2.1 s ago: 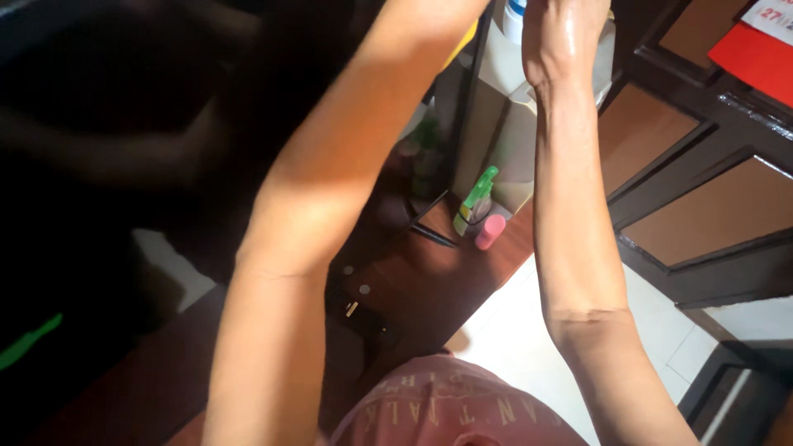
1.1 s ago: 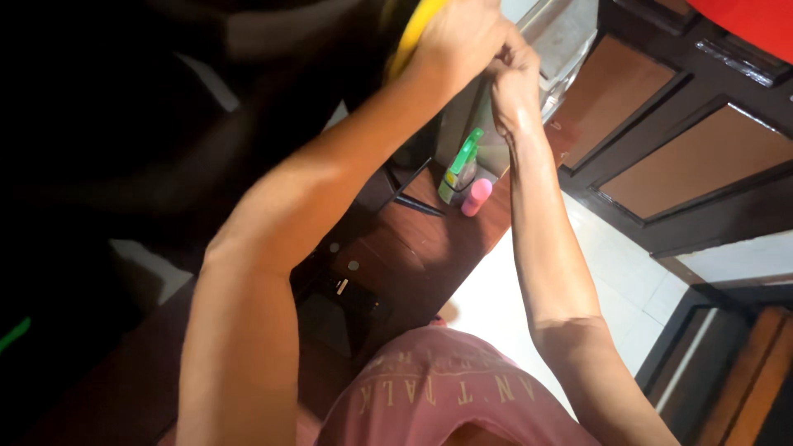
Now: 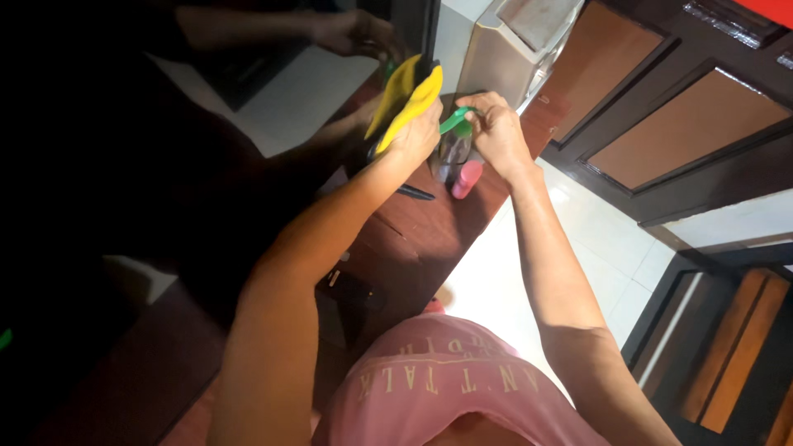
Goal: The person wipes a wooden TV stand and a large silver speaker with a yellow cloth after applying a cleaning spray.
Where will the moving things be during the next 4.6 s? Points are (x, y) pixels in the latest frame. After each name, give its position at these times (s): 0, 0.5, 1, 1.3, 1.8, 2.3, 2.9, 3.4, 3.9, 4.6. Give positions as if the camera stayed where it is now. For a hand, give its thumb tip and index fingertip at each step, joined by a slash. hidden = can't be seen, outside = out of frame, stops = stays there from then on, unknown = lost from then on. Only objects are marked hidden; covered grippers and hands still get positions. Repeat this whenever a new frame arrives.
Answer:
yellow cleaning cloth: (413, 104) (410, 144) (398, 168) (396, 170) (398, 151) (391, 163) (385, 163) (381, 169) (371, 191) (314, 228)
spray bottle with green trigger: (455, 145) (459, 144) (463, 138) (491, 110) stops
left hand: (427, 129)/(430, 106) (419, 167)/(428, 141) (410, 186)/(417, 163) (414, 184)/(419, 159) (414, 164)/(422, 137) (409, 171)/(413, 144) (406, 173)/(408, 151) (404, 179)/(406, 157) (387, 202)/(392, 181) (321, 241)/(332, 217)
right hand: (469, 117)/(460, 104) (475, 122)/(468, 103) (488, 140)/(484, 108) (486, 161)/(484, 125) (431, 208)/(427, 182) (428, 205)/(431, 178) (392, 247)/(395, 215) (366, 267)/(363, 229) (370, 268)/(375, 235) (360, 254)/(368, 221)

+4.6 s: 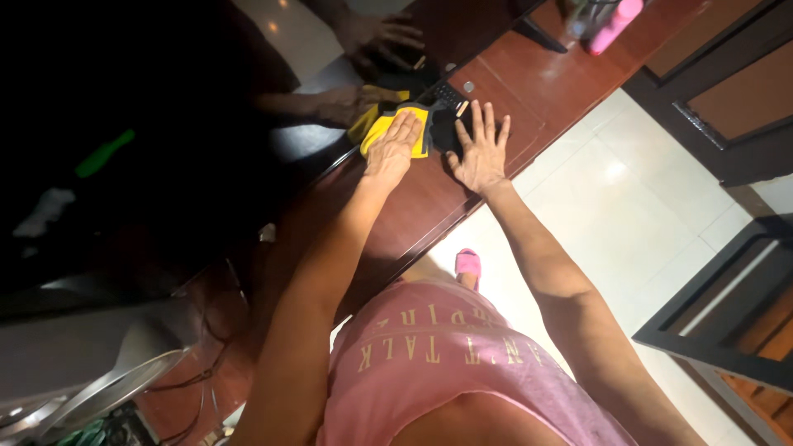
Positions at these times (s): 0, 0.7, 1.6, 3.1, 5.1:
yellow cleaning cloth: (399, 130) (382, 136) (379, 157) (348, 201) (246, 15)
left hand: (405, 144)/(417, 119) (396, 146)/(407, 122) (396, 164)/(403, 143) (329, 203)/(321, 180) outside
right hand: (448, 157)/(459, 122) (418, 168)/(414, 122) (414, 178)/(409, 136) (356, 181)/(346, 160) (351, 144)/(349, 146)

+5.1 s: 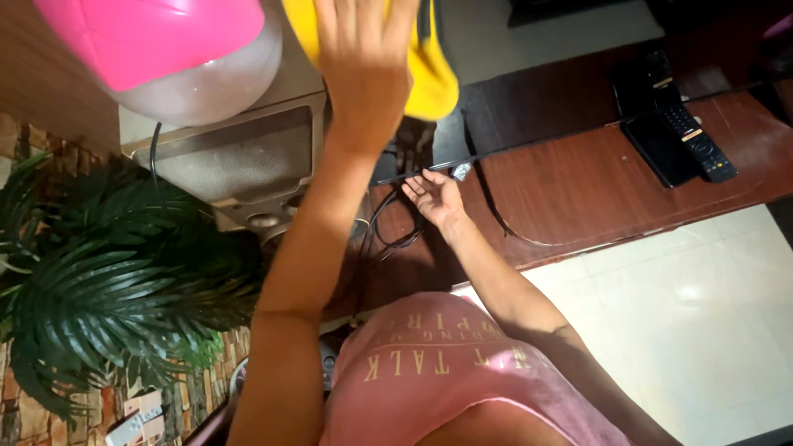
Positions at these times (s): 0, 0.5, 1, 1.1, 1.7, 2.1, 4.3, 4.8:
yellow cleaning cloth: (394, 56) (410, 22) (435, 35) (439, 37) (423, 62) (425, 131) hidden hidden
left hand: (393, 44)/outside outside unknown
right hand: (425, 172)/(423, 173) (423, 171)/(424, 171) (424, 169)/(422, 168) (425, 169)/(421, 167) (445, 160)/(439, 155) (463, 150)/(441, 146) (513, 90)/(545, 50) (517, 128)/(532, 110)

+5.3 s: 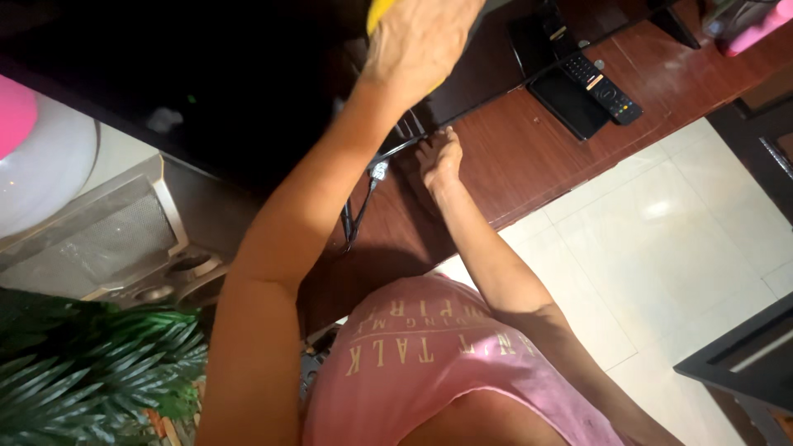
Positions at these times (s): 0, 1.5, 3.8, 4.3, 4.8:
yellow cleaning cloth: (403, 31) (416, 113) hidden hidden (388, 61)
left hand: (461, 16)/outside (433, 142)/(443, 112) unknown
right hand: (450, 128)/(436, 128) (455, 120)/(425, 114) (440, 91)/(502, 32) (443, 111)/(492, 59) (437, 150)/(459, 125)

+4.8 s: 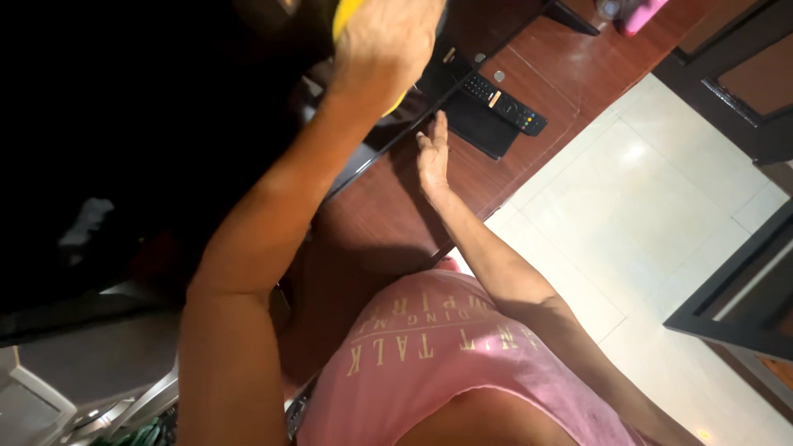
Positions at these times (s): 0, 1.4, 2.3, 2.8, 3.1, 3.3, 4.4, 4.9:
yellow cleaning cloth: (365, 37) (420, 117) (422, 117) (424, 96) (428, 93) (430, 94) (450, 59) (424, 70)
black remote control: (502, 104) (502, 104) (468, 108) (472, 106) (489, 80) (489, 80) (503, 62) (503, 62)
black smartphone: (477, 125) (477, 125) (477, 125) (477, 125) (477, 125) (477, 125) (446, 137) (459, 145)
left hand: (417, 15)/outside (432, 139)/(435, 114) (438, 133)/(439, 107) (442, 115)/(441, 96) (445, 108)/(445, 88) (445, 106)/(446, 86) (454, 88)/(463, 57) (434, 98)/(437, 70)
right hand: (422, 136)/(440, 110) (434, 144)/(422, 147) (479, 134)/(478, 112) (474, 141)/(476, 114) (498, 114)/(497, 88) (500, 107)/(497, 83) (443, 196)/(437, 152) (476, 204)/(475, 159)

